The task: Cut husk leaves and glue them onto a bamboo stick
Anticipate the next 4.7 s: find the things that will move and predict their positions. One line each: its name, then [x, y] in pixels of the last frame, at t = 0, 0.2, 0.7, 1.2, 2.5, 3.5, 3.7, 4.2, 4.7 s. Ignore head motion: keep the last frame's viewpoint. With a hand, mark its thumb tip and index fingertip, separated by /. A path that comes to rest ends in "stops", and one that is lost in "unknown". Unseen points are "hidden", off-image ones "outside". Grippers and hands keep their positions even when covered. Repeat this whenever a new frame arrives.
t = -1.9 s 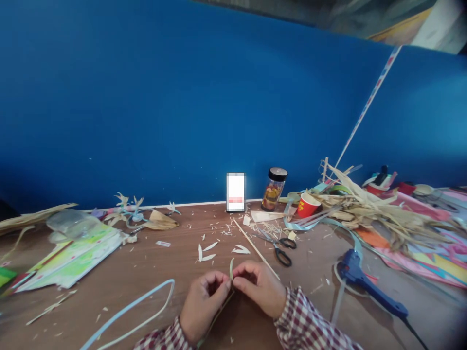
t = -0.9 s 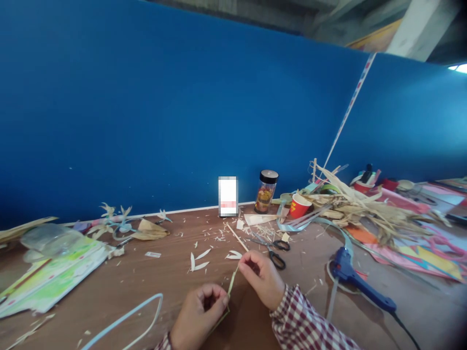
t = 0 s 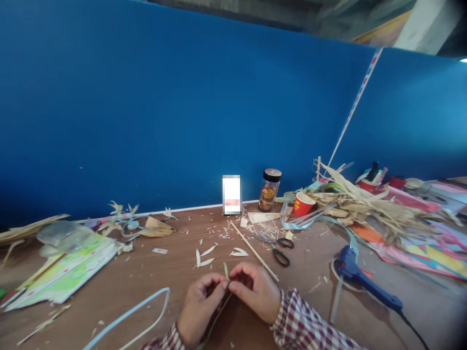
black-handled scissors: [276, 247] [276, 247] [276, 247] [276, 247] [274, 243] [273, 236] [251, 259] [233, 283] [234, 289]
left hand: [229, 281]/[228, 287] [228, 280]/[227, 284] [223, 276]/[223, 281] [221, 275]/[221, 277] [221, 276]/[220, 281] [217, 271]/[216, 278] stops
right hand: [232, 282]/[231, 279] [229, 288]/[230, 291] [229, 291]/[230, 295] [230, 292]/[230, 294] [279, 248]/[279, 247] [272, 246]/[269, 233] [247, 271]/[242, 253] [229, 304]/[232, 292] [229, 311]/[235, 303]

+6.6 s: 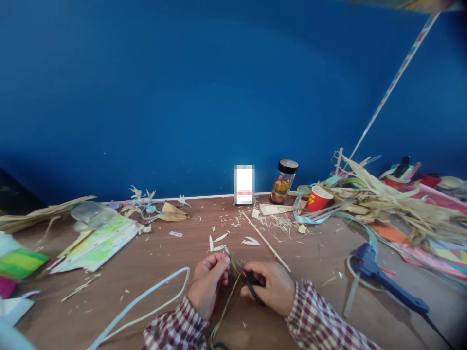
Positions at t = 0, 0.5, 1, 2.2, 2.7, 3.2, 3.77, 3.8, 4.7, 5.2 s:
black-handled scissors: [247, 277] [246, 276] [246, 276] [247, 275] [246, 275] [246, 275] [284, 238] [284, 238] [290, 244] [294, 247]
left hand: [231, 256]/[228, 263] [231, 256]/[229, 263] [231, 256]/[229, 263] [233, 259]/[232, 266] [233, 259]/[232, 266] [233, 258]/[232, 264] [233, 258]/[232, 265] [233, 258]/[232, 265] [237, 260]/[235, 269] [246, 271]/[241, 279]
right hand: [242, 293]/[249, 286] [242, 292]/[248, 286] [242, 291]/[248, 286] [242, 290]/[247, 285] [241, 290]/[248, 285] [243, 289]/[247, 281] [281, 245]/[290, 244] [282, 246]/[291, 244] [274, 242]/[271, 244] [245, 269]/[244, 270]

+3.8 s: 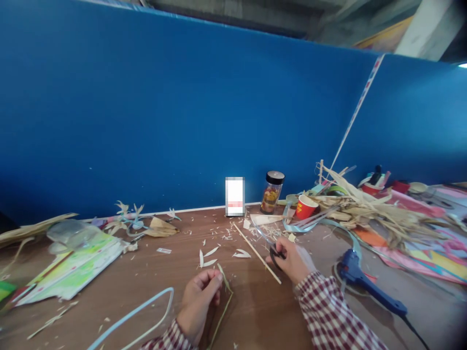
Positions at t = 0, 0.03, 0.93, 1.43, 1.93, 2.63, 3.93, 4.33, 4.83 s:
thin green husk strip: [231, 293] [230, 292] [232, 295] [235, 298] [236, 302] [234, 295] [234, 281] [239, 278] [248, 278]
black-handled scissors: [272, 249] [272, 249] [278, 256] [281, 260] stops
left hand: [223, 273]/[222, 280] [223, 273]/[222, 280] [227, 275]/[225, 285] [235, 286]/[231, 296] [236, 288]/[231, 298] [229, 278]/[226, 285] [227, 276]/[226, 276] [233, 281]/[234, 293] [224, 275]/[228, 279]
right hand: [271, 256]/[280, 254] [272, 257]/[281, 254] [263, 253]/[260, 256] [235, 284]/[234, 285] [238, 280]/[236, 287] [255, 259]/[252, 251] [239, 273]/[238, 270] [246, 265]/[246, 271] [253, 258]/[254, 266]

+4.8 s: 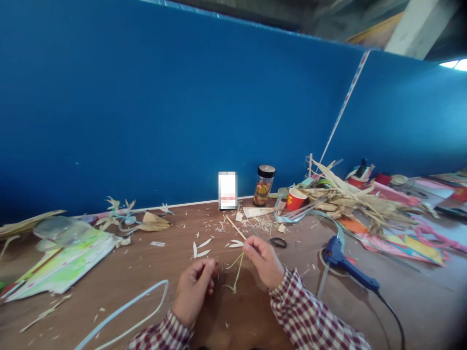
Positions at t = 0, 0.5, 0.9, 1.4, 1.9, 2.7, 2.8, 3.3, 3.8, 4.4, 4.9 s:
thin green husk strip: [239, 264] [231, 273] [239, 261] [235, 266] [237, 262] [238, 256] [235, 257] [229, 251] [224, 246] stops
black-handled scissors: [272, 243] [272, 243] [272, 243] [272, 243] [272, 243] [272, 243] [272, 243] [269, 246] [274, 235] [242, 274] [238, 282]
left hand: [216, 263]/[220, 267] [231, 276]/[233, 291] [229, 276]/[233, 281] [233, 279]/[234, 277] [232, 275]/[230, 278] [226, 272]/[225, 278] [225, 271]/[224, 277] [220, 266]/[218, 270] [216, 262]/[213, 265] [213, 259]/[210, 264] [216, 262]/[213, 267]
right hand: [244, 246]/[245, 254] [234, 261]/[236, 267] [248, 240]/[248, 251] [241, 247]/[242, 259] [245, 243]/[246, 254] [255, 235]/[251, 238] [263, 234]/[261, 235] [273, 251]/[274, 252] [275, 235]/[271, 230] [244, 292]/[239, 274] [238, 301]/[238, 288]

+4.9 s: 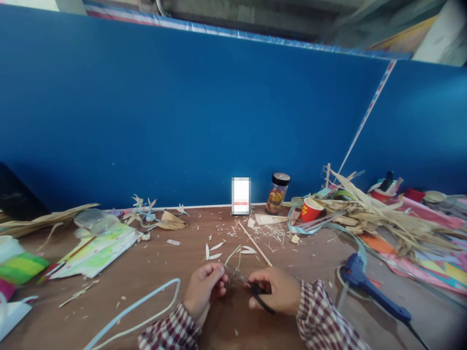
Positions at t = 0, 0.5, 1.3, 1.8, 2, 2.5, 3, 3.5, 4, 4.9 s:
thin green husk strip: [236, 251] [239, 259] [241, 260] [237, 256] [238, 256] [237, 258] [237, 254] stops
black-handled scissors: [252, 287] [250, 285] [250, 286] [278, 248] stops
left hand: [229, 265]/[225, 270] [231, 269]/[227, 279] [233, 270]/[228, 280] [218, 256]/[225, 258] [212, 253]/[225, 255] [208, 253]/[230, 252] [212, 260]/[248, 268] [231, 290]/[257, 299] [237, 293]/[259, 302] [239, 288]/[245, 269]
right hand: [250, 308]/[249, 295] [248, 307]/[251, 298] [248, 306]/[250, 299] [275, 256]/[282, 251] [282, 259]/[288, 253] [284, 254]/[282, 249] [249, 260]/[245, 260] [286, 214]/[282, 218] [258, 261]/[254, 259] [244, 264]/[244, 268]

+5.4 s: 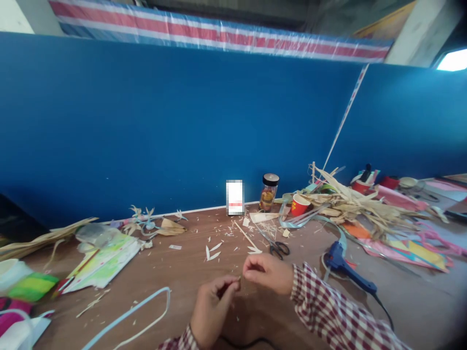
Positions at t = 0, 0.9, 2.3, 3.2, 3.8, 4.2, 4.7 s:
thin green husk strip: [240, 277] [244, 283] [230, 266] [227, 265] [227, 270] [226, 265] [228, 265]
left hand: [238, 286]/[241, 284] [245, 291]/[249, 298] [233, 268]/[233, 266] [229, 270]/[232, 275] [231, 273]/[231, 272] stops
right hand: [246, 278]/[243, 279] [242, 269]/[243, 276] [234, 276]/[237, 282] [229, 261]/[232, 266] [235, 257]/[237, 257] [228, 270]/[229, 271] [231, 265]/[232, 269]

